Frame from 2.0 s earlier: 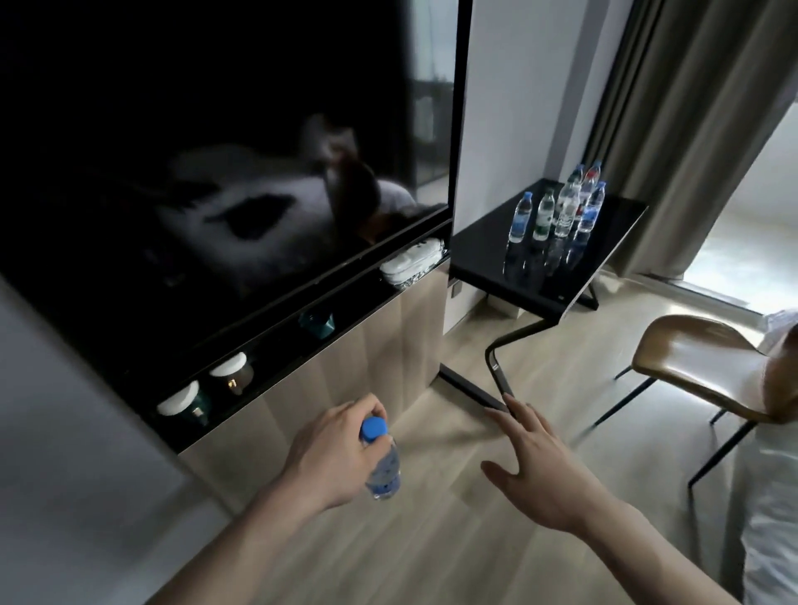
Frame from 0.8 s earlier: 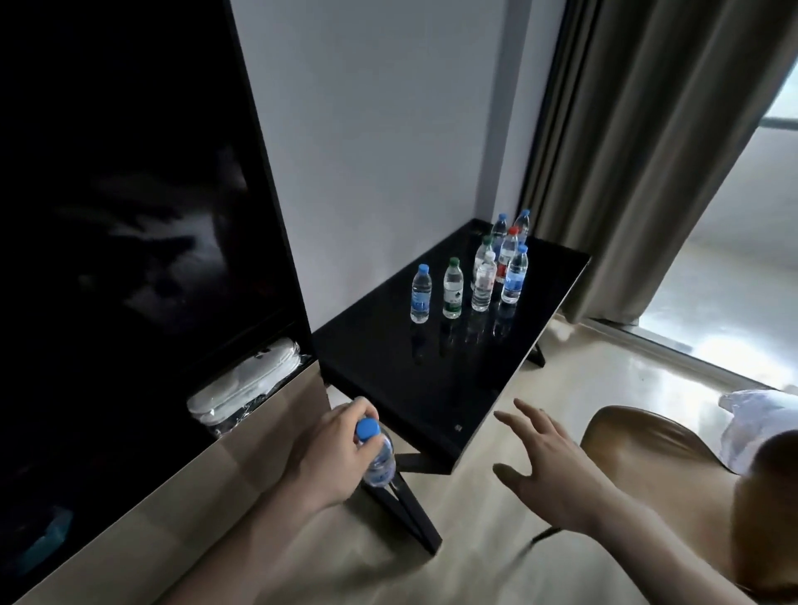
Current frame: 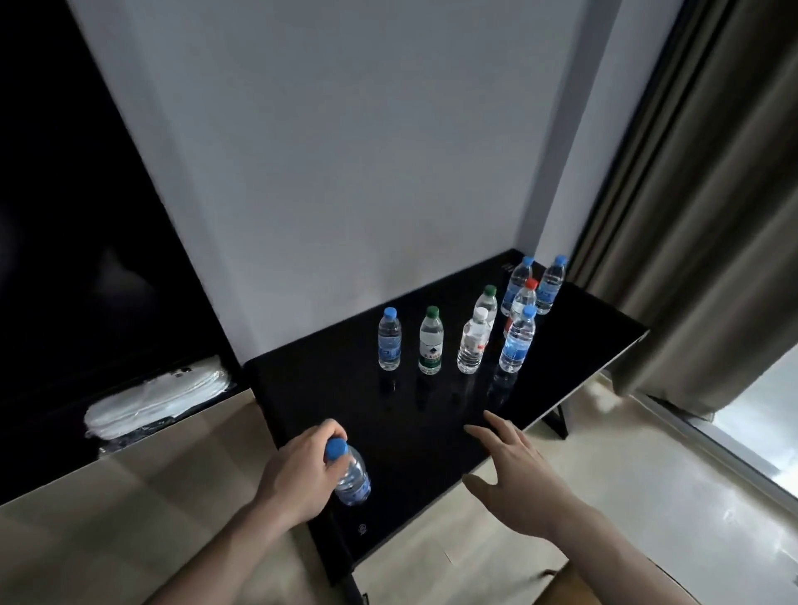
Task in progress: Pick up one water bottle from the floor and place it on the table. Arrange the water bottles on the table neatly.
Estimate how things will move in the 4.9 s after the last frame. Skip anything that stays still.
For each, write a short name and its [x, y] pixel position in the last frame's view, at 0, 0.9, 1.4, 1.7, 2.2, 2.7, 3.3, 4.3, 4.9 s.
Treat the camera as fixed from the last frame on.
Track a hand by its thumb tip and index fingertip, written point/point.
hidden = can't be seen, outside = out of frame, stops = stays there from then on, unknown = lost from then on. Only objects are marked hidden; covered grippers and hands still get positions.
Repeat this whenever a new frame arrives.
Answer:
blue-capped water bottle: [348, 473] [392, 392] [401, 390] [399, 392] [393, 394] stops
blue-capped water bottle: [516, 284] [516, 284] [516, 284] [516, 284] [516, 284] [516, 284] [516, 284] [520, 282] [506, 270]
blue-capped water bottle: [549, 286] [549, 286] [549, 286] [549, 286] [549, 286] [549, 286] [557, 276] [561, 267] [538, 228]
left hand: [349, 452]/[342, 446] [403, 359]/[398, 355] [418, 356]/[414, 352] [424, 353]/[411, 344] [489, 285]/[481, 277] [535, 244]/[526, 240] [547, 265]/[534, 263] [536, 249]/[527, 248] [516, 240]/[512, 236]
right hand: [463, 470]/[466, 418] [515, 358]/[515, 331] [526, 321]/[521, 299] [537, 317]/[521, 302] [550, 295]/[535, 283] [569, 254]/[561, 242] [568, 262]/[554, 256] [562, 253]/[556, 248] [539, 214]/[532, 211]

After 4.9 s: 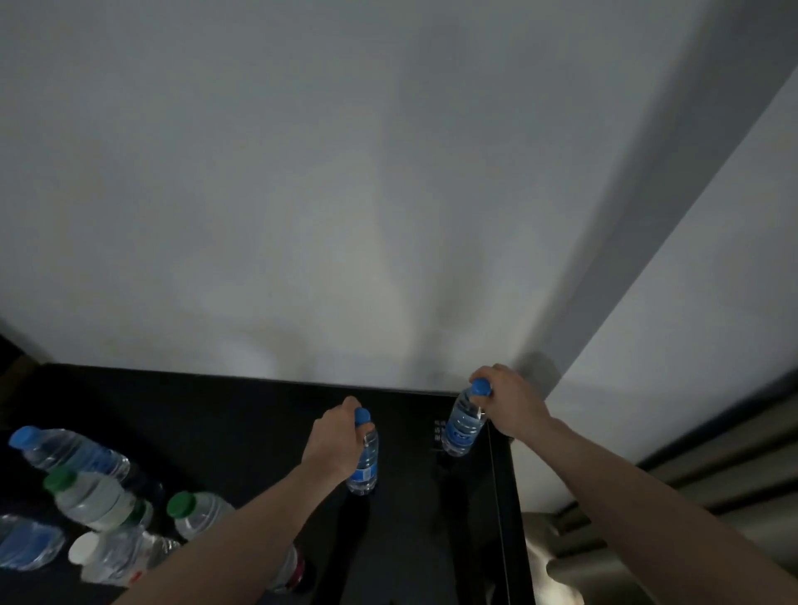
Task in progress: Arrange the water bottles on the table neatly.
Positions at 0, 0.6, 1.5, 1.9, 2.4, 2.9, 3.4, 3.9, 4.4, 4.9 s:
blue-capped water bottle: [363, 453] [382, 438] [372, 441] [373, 444] [372, 441] [403, 395] [433, 379] [449, 383] stops
blue-capped water bottle: [465, 419] [482, 381] [481, 381] [485, 385] [485, 385] [480, 382] stops
left hand: [366, 425]/[363, 415] [393, 414]/[390, 404] [385, 417]/[372, 410] [368, 433]/[385, 410] [380, 423]/[376, 409] [405, 373]/[406, 357] [437, 351]/[441, 341] [453, 356]/[464, 344] [449, 368]/[460, 348] [210, 593]/[216, 566]
right hand: [473, 397]/[471, 382] [498, 367]/[484, 358] [484, 405]/[483, 371] [466, 527]/[466, 483] [474, 499]/[475, 454] [494, 385]/[491, 345] [494, 383]/[484, 343] [500, 391]/[486, 344] [496, 406]/[488, 365] [366, 576]/[358, 516]

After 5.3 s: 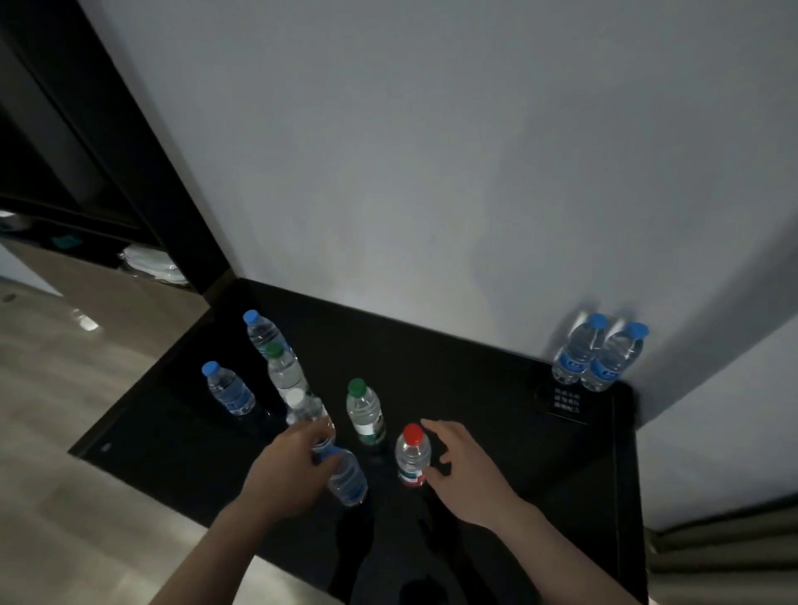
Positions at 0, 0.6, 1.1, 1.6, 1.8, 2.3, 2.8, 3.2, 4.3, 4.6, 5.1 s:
blue-capped water bottle: [344, 476] [346, 472] [339, 463] [336, 466] [338, 468] [383, 445] [451, 396] [466, 385] [492, 337] [497, 338] [509, 334]
red-capped water bottle: [413, 455] [422, 464] [426, 465] [426, 458] [419, 452] [462, 440] [519, 425] [525, 423] [545, 346] [547, 349] [548, 343]
left hand: [339, 457]/[336, 437] [341, 447]/[337, 438] [323, 425]/[337, 409] [326, 426]/[341, 409] [334, 429]/[347, 416] [370, 419]/[389, 415] [446, 379]/[466, 369] [461, 372]/[480, 358] [494, 308]/[508, 302] [502, 310]/[517, 301] [514, 306]/[529, 302]
right hand: [422, 467]/[422, 419] [413, 448]/[414, 428] [419, 450]/[413, 422] [417, 437]/[415, 422] [407, 438]/[414, 434] [460, 415]/[465, 406] [521, 388]/[541, 393] [527, 402]/[532, 386] [551, 307]/[569, 310] [565, 312]/[574, 314] [565, 303]/[571, 301]

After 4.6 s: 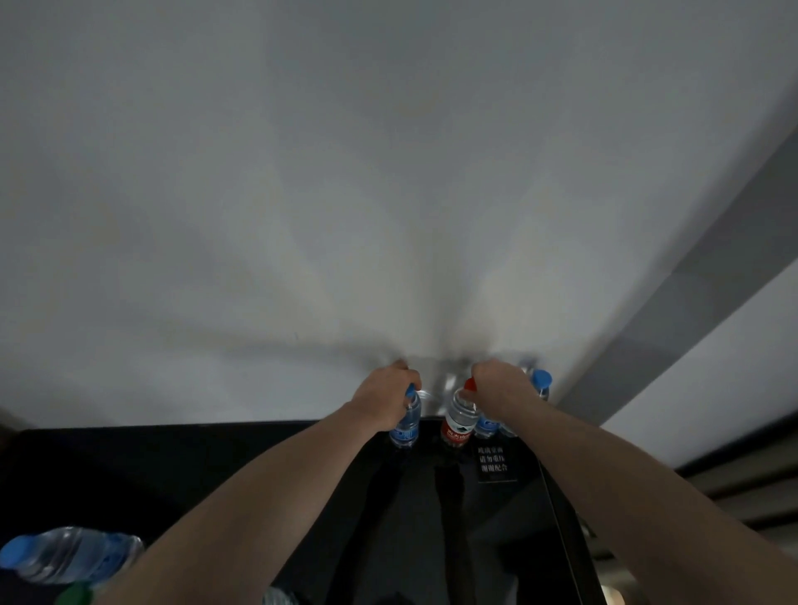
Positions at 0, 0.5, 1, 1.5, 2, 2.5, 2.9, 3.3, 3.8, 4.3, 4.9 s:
blue-capped water bottle: [405, 418] [417, 409] [425, 416] [430, 414] [435, 412] [424, 417] stops
blue-capped water bottle: [534, 390] [534, 390] [534, 390] [515, 404] [515, 402] [527, 400] stops
left hand: [403, 401]/[417, 384] [416, 394]/[431, 383] [429, 396]/[440, 394] [435, 391]/[452, 383] [440, 395]/[457, 377] [442, 462]/[458, 432] outside outside outside outside outside
right hand: [471, 385]/[480, 384] [469, 374]/[473, 368] [476, 381]/[481, 374] [538, 406]/[528, 371] [535, 420]/[531, 379] [528, 479]/[518, 421] outside/[415, 571] outside outside outside outside

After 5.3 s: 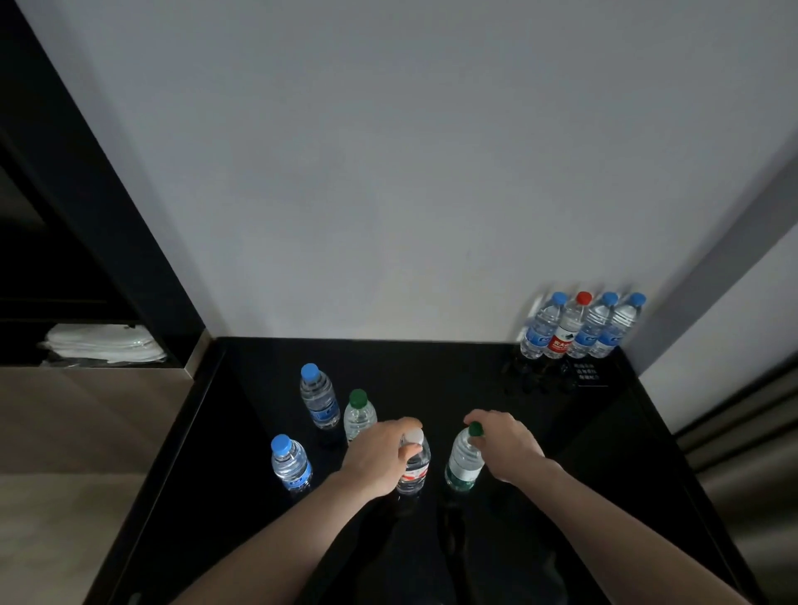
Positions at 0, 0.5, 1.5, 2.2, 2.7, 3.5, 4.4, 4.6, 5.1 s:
white-capped water bottle: [413, 463] [411, 461] [430, 422] [470, 344] [483, 326] [497, 326] stops
green-capped water bottle: [465, 458] [463, 454] [495, 403] [519, 329] stops
left hand: [418, 440]/[422, 418] [415, 433]/[420, 420] [431, 389]/[437, 388] [475, 312]/[481, 304] [490, 296]/[495, 289] [507, 292]/[515, 287] [493, 332]/[497, 315] [448, 399]/[457, 374] [335, 474]/[337, 440]
right hand: [472, 437]/[465, 417] [459, 425]/[483, 426] [505, 379]/[511, 374] [530, 298]/[537, 293] [531, 294]/[536, 290] [535, 294]/[535, 287] [566, 347]/[557, 319] [540, 396]/[525, 360] [461, 450]/[444, 404]

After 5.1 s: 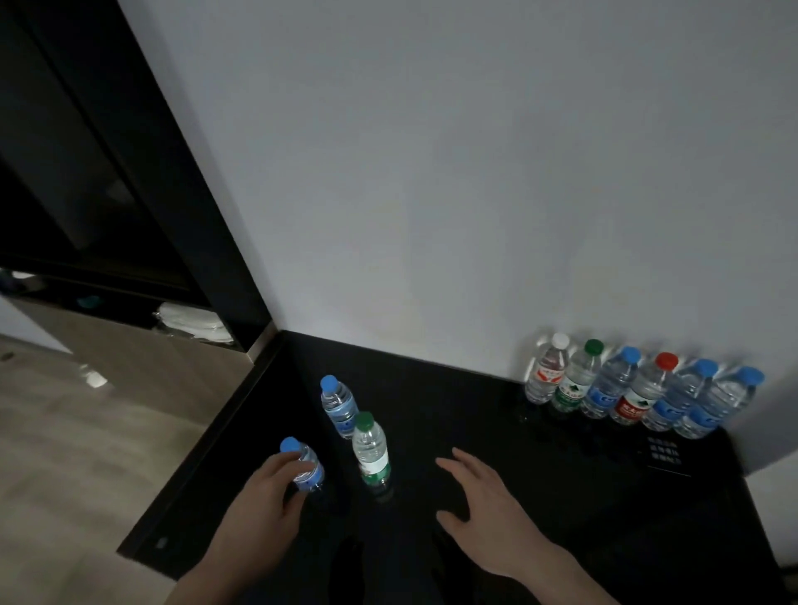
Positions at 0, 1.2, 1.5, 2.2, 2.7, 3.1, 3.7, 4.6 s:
blue-capped water bottle: [340, 407] [340, 407] [337, 412] [335, 416] [339, 416] [345, 416] [362, 400] [465, 353]
green-capped water bottle: [370, 450] [352, 455] [362, 466] [355, 473] [370, 468] [375, 466] [442, 398] [519, 357]
left hand: [304, 495]/[316, 462] [311, 375]/[325, 352] [317, 389]/[332, 372] [319, 395]/[333, 378] [322, 392]/[336, 375] [335, 389]/[349, 372] [359, 368]/[364, 368] [466, 324]/[476, 317]
right hand: [436, 510]/[435, 453] [341, 441]/[352, 417] [360, 449]/[364, 428] [349, 452]/[356, 422] [367, 442]/[379, 425] [372, 438]/[378, 423] [446, 371]/[448, 362] [522, 334]/[525, 331]

